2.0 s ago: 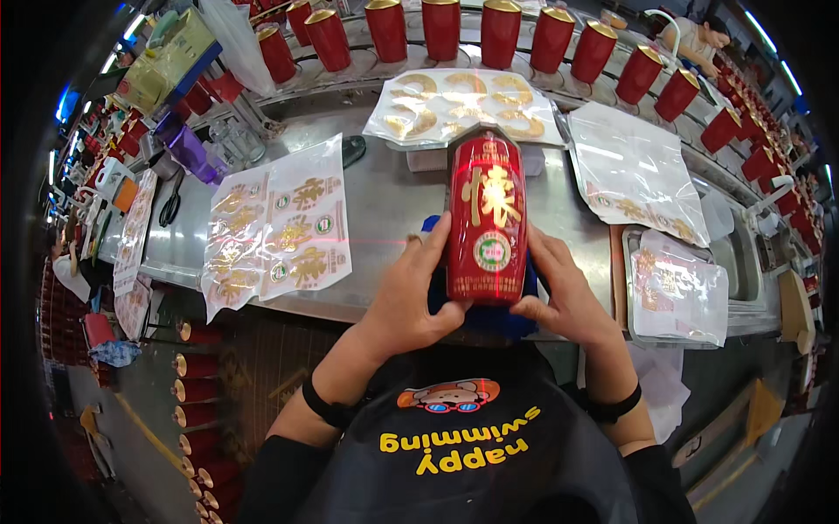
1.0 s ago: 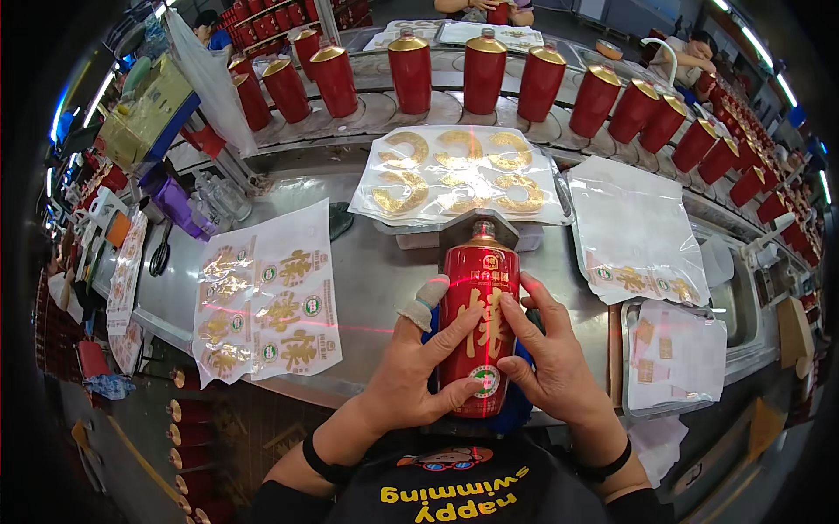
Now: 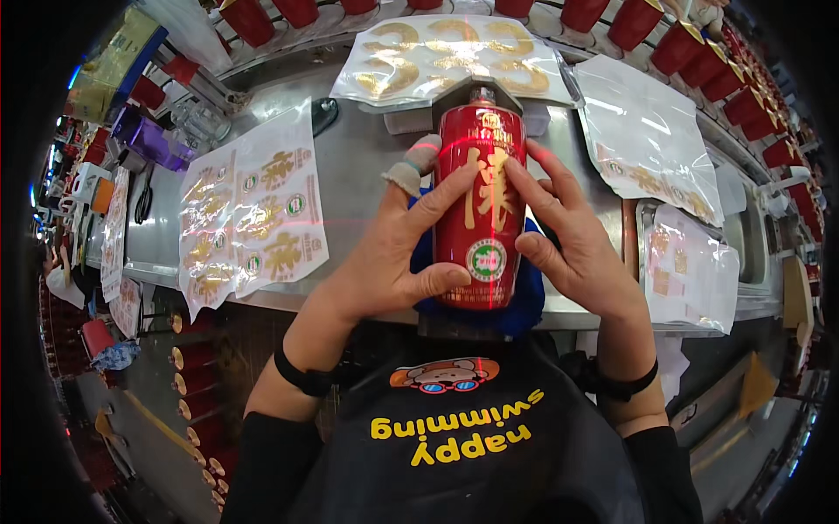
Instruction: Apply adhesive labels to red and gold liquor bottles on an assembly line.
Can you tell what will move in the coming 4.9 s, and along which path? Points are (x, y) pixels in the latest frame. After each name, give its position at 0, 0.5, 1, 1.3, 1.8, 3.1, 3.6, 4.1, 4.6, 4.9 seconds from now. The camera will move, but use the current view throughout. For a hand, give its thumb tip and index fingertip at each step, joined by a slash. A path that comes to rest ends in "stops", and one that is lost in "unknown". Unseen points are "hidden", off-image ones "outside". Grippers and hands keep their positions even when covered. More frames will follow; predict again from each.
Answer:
right hand: (512, 249)/(509, 167) (497, 283)/(506, 162) (499, 281)/(509, 164) (498, 284)/(505, 165) (498, 288)/(504, 167) (496, 291)/(505, 167) (497, 261)/(502, 160) (501, 270)/(500, 167) (501, 270)/(498, 166) (503, 283)/(499, 181)

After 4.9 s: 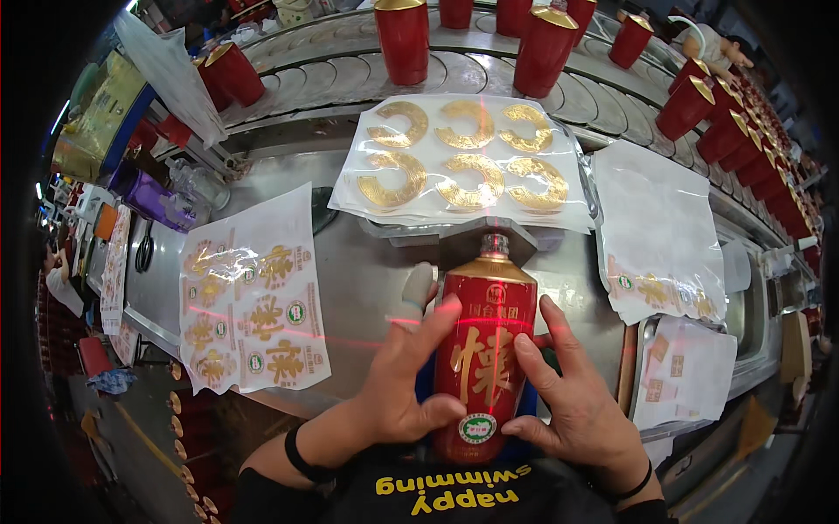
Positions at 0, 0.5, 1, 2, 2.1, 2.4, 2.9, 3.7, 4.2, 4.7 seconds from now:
red and gold liquor bottle: (484, 358) (482, 360) (482, 362) (483, 356) (483, 356) (482, 356) (484, 387) (478, 427) (478, 414) (477, 402)
left hand: (463, 393)/(435, 276) (471, 426)/(475, 335) (465, 438)/(475, 357) (464, 438)/(475, 367) (464, 438)/(474, 368) (452, 422)/(425, 310) (452, 398)/(443, 292) (438, 449)/(422, 330) (451, 437)/(419, 315) (431, 414)/(424, 297)
right hand: (498, 430)/(505, 341) (490, 429)/(504, 339) (500, 423)/(514, 334) (497, 433)/(493, 353) (498, 433)/(494, 353) (506, 424)/(532, 311) (520, 440)/(553, 321) (521, 453)/(553, 370) (509, 440)/(556, 339) (509, 436)/(555, 322)

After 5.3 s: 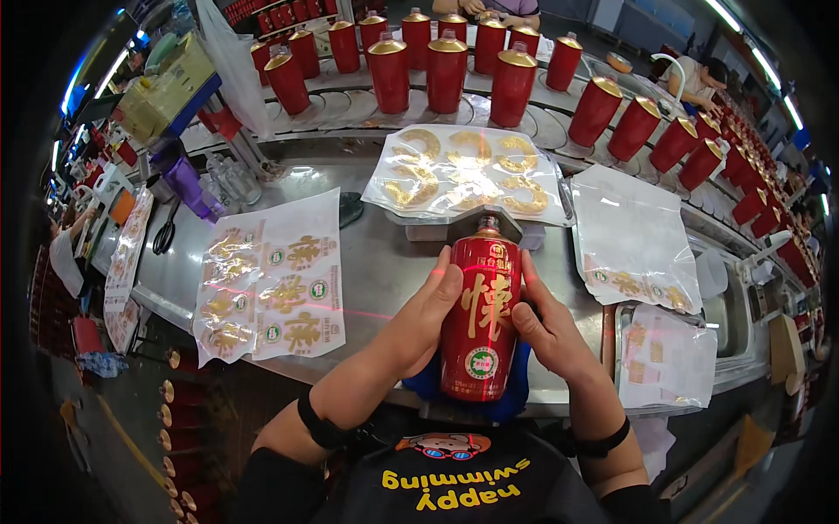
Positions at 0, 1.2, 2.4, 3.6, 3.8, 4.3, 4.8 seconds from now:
green plastic squeegee: hidden hidden hidden (552, 304) (538, 282) (485, 394) (527, 344)
left hand: (454, 266)/(475, 250) (467, 364)/(469, 276) (471, 381)/(472, 276) (489, 267)/(492, 216) (462, 274)/(448, 220) (463, 377)/(432, 293) (470, 414)/(460, 320)
right hand: (511, 306)/(525, 256) (492, 361)/(506, 271) (499, 383)/(510, 269) (551, 297)/(556, 282) (538, 273)/(545, 260) (509, 415)/(502, 401) (528, 321)/(523, 322)

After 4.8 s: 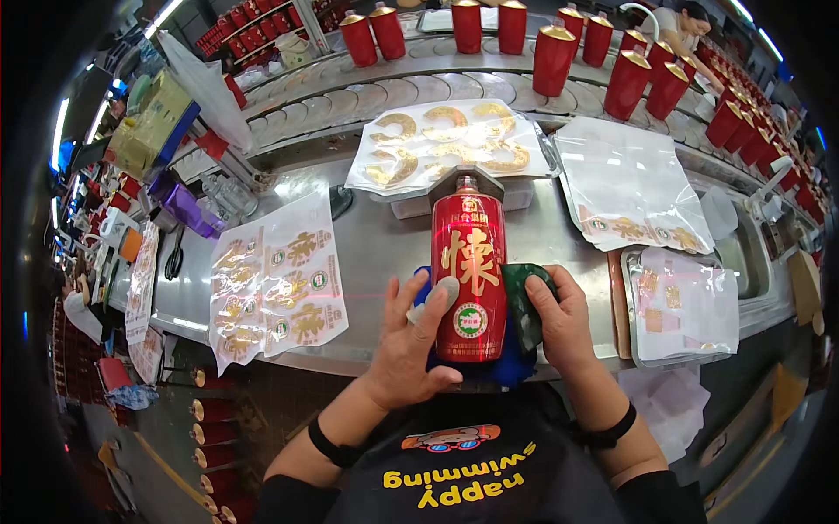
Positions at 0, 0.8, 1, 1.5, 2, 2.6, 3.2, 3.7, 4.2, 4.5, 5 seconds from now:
green plastic squeegee: (527, 301) (543, 300) (553, 286) (469, 197) (502, 291) (493, 310) (466, 379) (484, 272) (471, 241) (501, 204) (518, 233)
left hand: (471, 378)/(446, 281) (497, 338)/(509, 275) (498, 367)/(509, 306) (474, 357)/(432, 282) (478, 360)/(427, 278) (475, 359)/(426, 277) (479, 355)/(430, 275) (484, 349)/(429, 271) (485, 355)/(437, 279) (481, 356)/(432, 283) (476, 356)/(435, 283)
right hand: (523, 277)/(521, 280) (546, 279)/(544, 279) (553, 276)/(551, 269) (485, 193)/(490, 180) (502, 297)/(498, 275) (513, 323)/(513, 308) (498, 372)/(486, 362) (489, 304)/(476, 293) (481, 249)/(482, 229) (506, 227)/(516, 208) (517, 217)/(525, 206)

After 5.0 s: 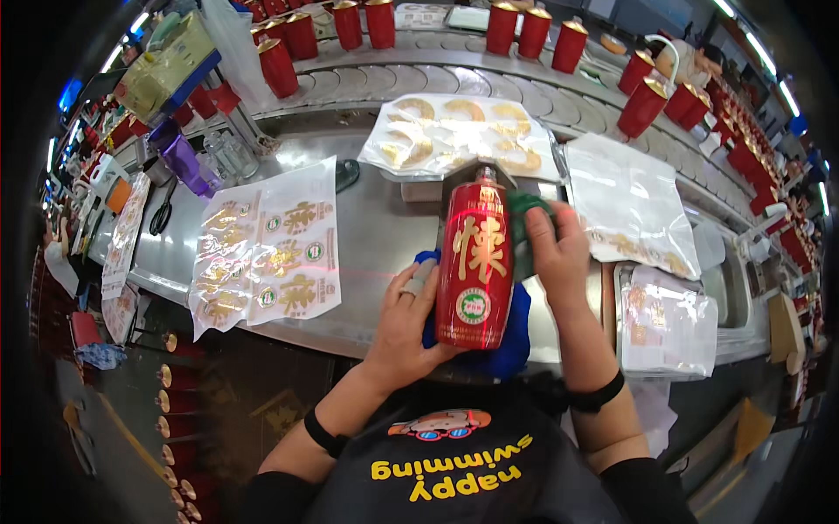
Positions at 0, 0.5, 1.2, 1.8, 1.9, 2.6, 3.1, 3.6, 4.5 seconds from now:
green plastic squeegee: (527, 231) (486, 329) (511, 322) (513, 320) (520, 315) (529, 319) (519, 304) (519, 201) hidden
left hand: (469, 347)/(438, 268) (471, 344)/(433, 258) (447, 321)/(431, 257) (450, 370)/(443, 317) (461, 372)/(467, 320) (489, 282)/(508, 248) (459, 277)/(451, 205) (454, 339)/(439, 270) (454, 340)/(413, 260)
right hand: (530, 215)/(537, 207) (512, 345)/(509, 328) (514, 306)/(512, 301) (519, 300)/(512, 297) (526, 295)/(518, 296) (534, 302)/(528, 300) (520, 303)/(520, 281) (490, 213)/(502, 191) (670, 333)/(657, 313)

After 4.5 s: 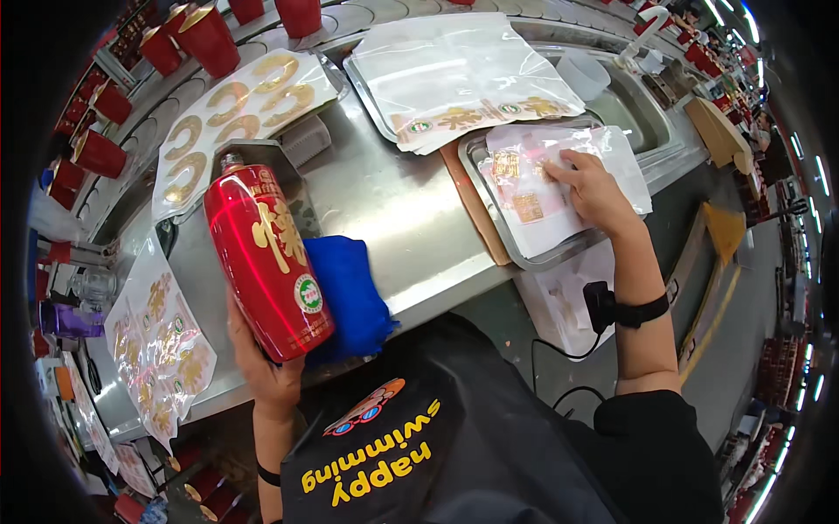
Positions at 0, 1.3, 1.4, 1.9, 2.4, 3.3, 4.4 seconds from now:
red and gold liquor bottle: (269, 259) (271, 255) (269, 258) (246, 270) (258, 261) (276, 255) (257, 264)
small gold-lettered decal label: (541, 170) (563, 107) (528, 115) (293, 307) (405, 200) (330, 226) (258, 251)
left hand: (302, 342)/(232, 286) (313, 350)/(238, 286) (308, 358)/(234, 286) (296, 325)/(274, 303) (312, 341)/(292, 327) (333, 336)/(250, 274) (275, 291)/(230, 235)
right hand: (577, 184)/(550, 169) (584, 120)/(585, 115) (552, 128)/(553, 121) (313, 309)/(298, 299) (445, 168)/(454, 168) (377, 181)/(376, 162) (261, 205)/(257, 191)

